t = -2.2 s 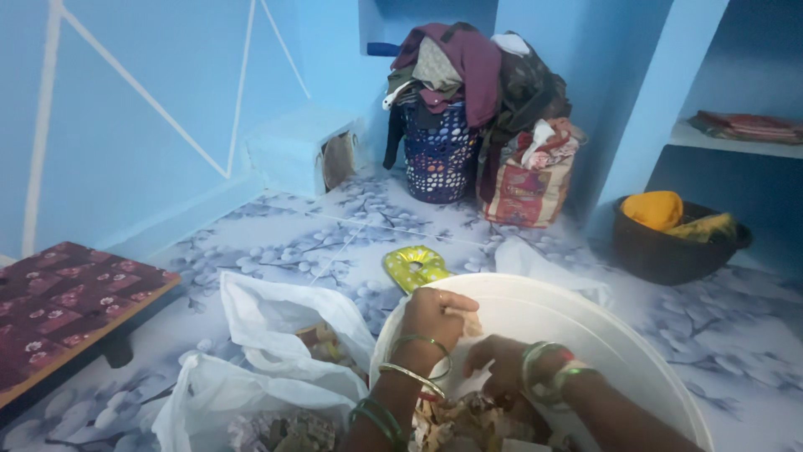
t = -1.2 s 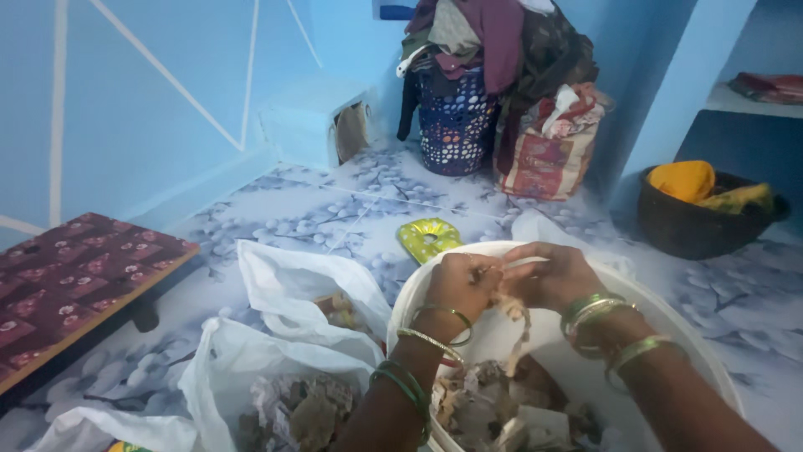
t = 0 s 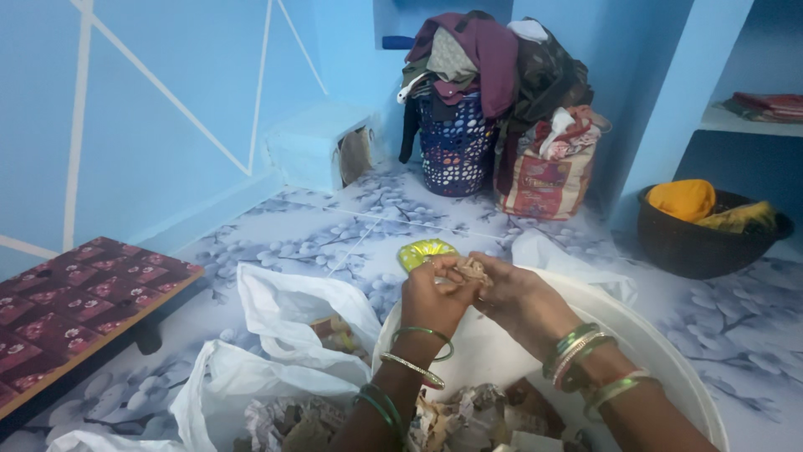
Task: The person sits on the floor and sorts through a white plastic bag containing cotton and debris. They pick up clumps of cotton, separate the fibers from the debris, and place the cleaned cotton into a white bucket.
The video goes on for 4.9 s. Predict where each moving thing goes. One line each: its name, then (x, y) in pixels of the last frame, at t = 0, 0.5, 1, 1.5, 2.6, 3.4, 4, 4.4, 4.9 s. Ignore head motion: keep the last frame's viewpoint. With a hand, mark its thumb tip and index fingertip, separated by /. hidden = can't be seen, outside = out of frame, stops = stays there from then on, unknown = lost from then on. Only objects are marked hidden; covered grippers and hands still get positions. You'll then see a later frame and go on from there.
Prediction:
crumpled brown paper strip: (472, 272) (418, 293) (300, 443) hidden hidden hidden hidden hidden hidden
crumpled tan paper scrap: hidden hidden hidden hidden (490, 300) (463, 288) (460, 275) (467, 274) (308, 349)
left hand: (476, 281)/(463, 259) (408, 282)/(409, 292) (309, 318)/(310, 297) (464, 305)/(457, 287) (488, 317)/(470, 305) (441, 264)/(441, 258) (465, 283)/(452, 278) (467, 278)/(454, 275) (298, 299)/(301, 282)
right hand: (487, 285)/(469, 261) (430, 286)/(418, 269) (333, 325)/(324, 297) (428, 426)/(437, 379) (492, 271)/(480, 268) (477, 301)/(466, 289) (469, 281)/(461, 273) (477, 284)/(474, 261) (326, 339)/(321, 334)

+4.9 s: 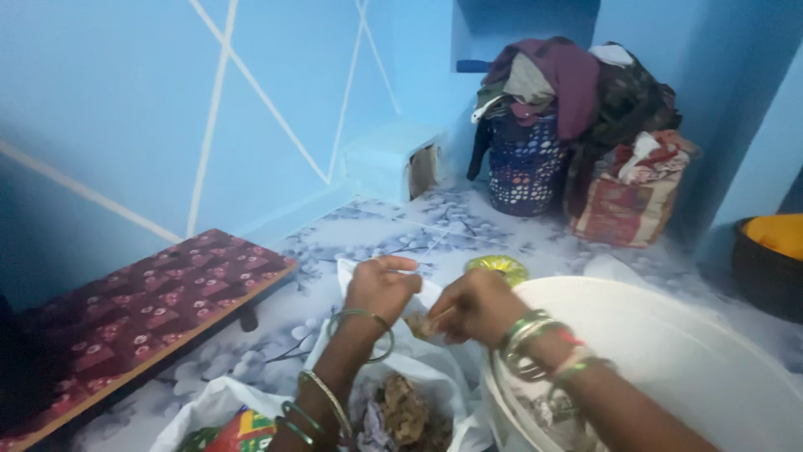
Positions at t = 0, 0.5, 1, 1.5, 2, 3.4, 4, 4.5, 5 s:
crumpled white paper with blue mark: hidden hidden hidden (571, 329) (592, 297) (582, 276) (538, 271) (434, 321) hidden
left hand: (416, 283)/(414, 269) (541, 268)/(530, 263) (544, 340)/(538, 319) (553, 329)/(526, 305) (550, 302)/(567, 286) (576, 299)/(584, 266) (531, 264)/(538, 254) (420, 269)/(416, 290) (463, 273)/(454, 275)
right hand: (438, 320)/(431, 315) (529, 287)/(524, 288) (552, 410)/(545, 408) (574, 314)/(563, 297) (601, 273)/(590, 273) (590, 282)/(580, 262) (540, 287)/(533, 242) (448, 317)/(429, 311) (469, 298)/(461, 292)

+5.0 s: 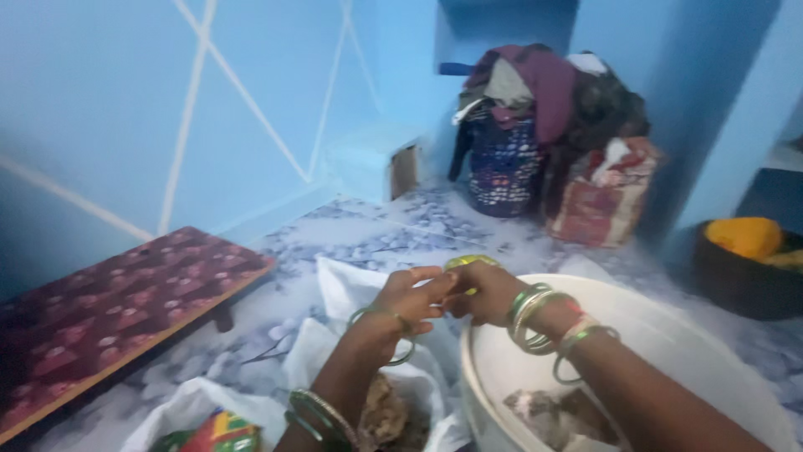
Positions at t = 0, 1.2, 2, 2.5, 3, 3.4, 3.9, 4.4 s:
small white carton: hidden (551, 319) (476, 281) hidden hidden hidden hidden hidden
left hand: (445, 279)/(435, 280) (551, 324)/(527, 313) (474, 276)/(461, 289) (412, 292)/(394, 287) (580, 308)/(549, 299) (563, 334)/(544, 334) (571, 333)/(530, 323) (554, 327)/(529, 312)
right hand: (451, 303)/(442, 297) (565, 317)/(553, 306) (478, 308)/(468, 286) (412, 334)/(411, 290) (554, 334)/(547, 308) (547, 369)/(557, 363) (563, 401)/(558, 395) (569, 321)/(556, 315)

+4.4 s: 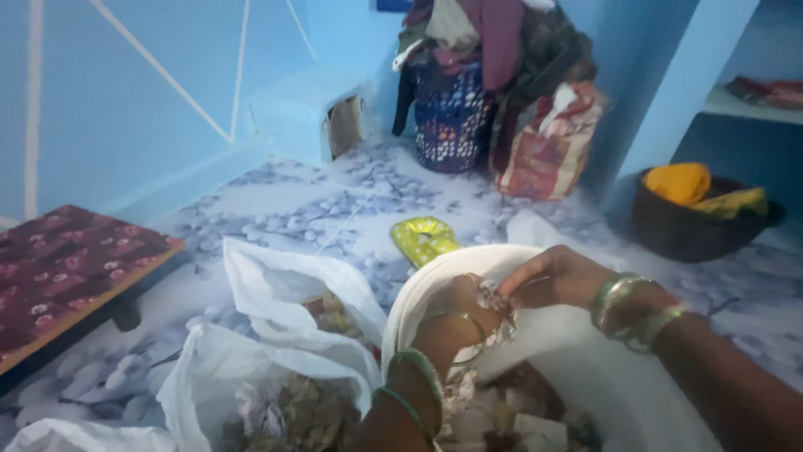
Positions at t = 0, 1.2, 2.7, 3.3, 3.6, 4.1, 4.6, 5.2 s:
crumpled dark-printed paper scrap: (494, 311) (532, 279) (338, 296) hidden hidden hidden hidden hidden
small orange-labelled bottle: hidden hidden hidden hidden hidden hidden (503, 335) (322, 261)
left hand: (506, 310)/(479, 292) (503, 263)/(519, 257) (319, 270)/(327, 256) (482, 285)/(466, 280) (503, 345)/(493, 337) (485, 351)/(479, 343) (474, 271)/(475, 262) (316, 306)/(314, 292)
right hand: (523, 301)/(508, 295) (542, 267)/(526, 253) (341, 304)/(328, 286) (494, 296)/(481, 291) (519, 375)/(521, 375) (502, 420)/(490, 419) (518, 290)/(504, 292) (325, 237)/(309, 227)

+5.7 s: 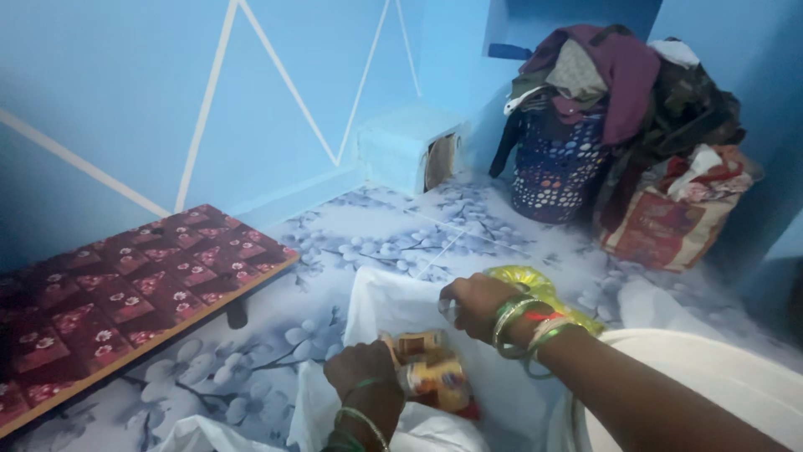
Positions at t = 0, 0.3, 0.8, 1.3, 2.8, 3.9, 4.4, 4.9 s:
left hand: (384, 370)/(383, 363) (440, 342)/(427, 329) (576, 337)/(581, 336) outside (421, 315)/(412, 299) (615, 320)/(610, 311) (648, 421)/(609, 402) (670, 414)/(624, 384)
right hand: (461, 323)/(448, 304) (442, 304)/(450, 278) (593, 353)/(567, 345) outside (473, 278)/(459, 264) (598, 325)/(584, 311) outside (636, 440)/(616, 416)

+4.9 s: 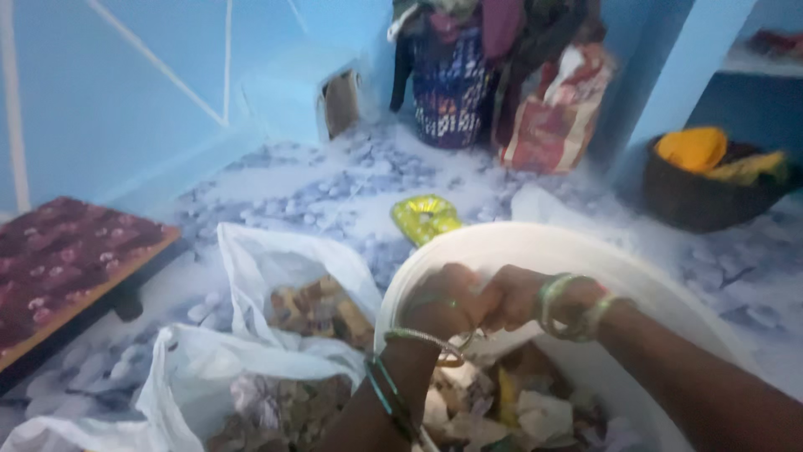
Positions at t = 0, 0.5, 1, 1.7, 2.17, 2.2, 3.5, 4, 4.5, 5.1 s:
crumpled newspaper piece: (477, 333) (499, 265) (485, 243) (509, 265) (501, 268) (500, 270) hidden hidden hidden hidden
flat white cardboard box: (545, 416) (545, 416) (545, 416) (545, 416) (545, 416) (545, 416) (545, 416) (545, 416) (525, 367) (501, 309)
left hand: (500, 296)/(472, 281) (494, 241)/(490, 254) (468, 254)/(448, 231) (500, 274)/(495, 249) (494, 269)/(484, 249) (489, 268)/(478, 248) (348, 275)/(345, 259) (528, 315)/(499, 320) (513, 354)/(487, 338) (512, 300)/(479, 271)
right hand: (492, 325)/(480, 309) (516, 260)/(504, 240) (549, 249)/(535, 243) (518, 268)/(511, 256) (515, 268)/(503, 247) (511, 272)/(501, 246) (349, 300)/(341, 280) (531, 334)/(518, 333) (515, 424)/(501, 419) (501, 286)/(494, 275)

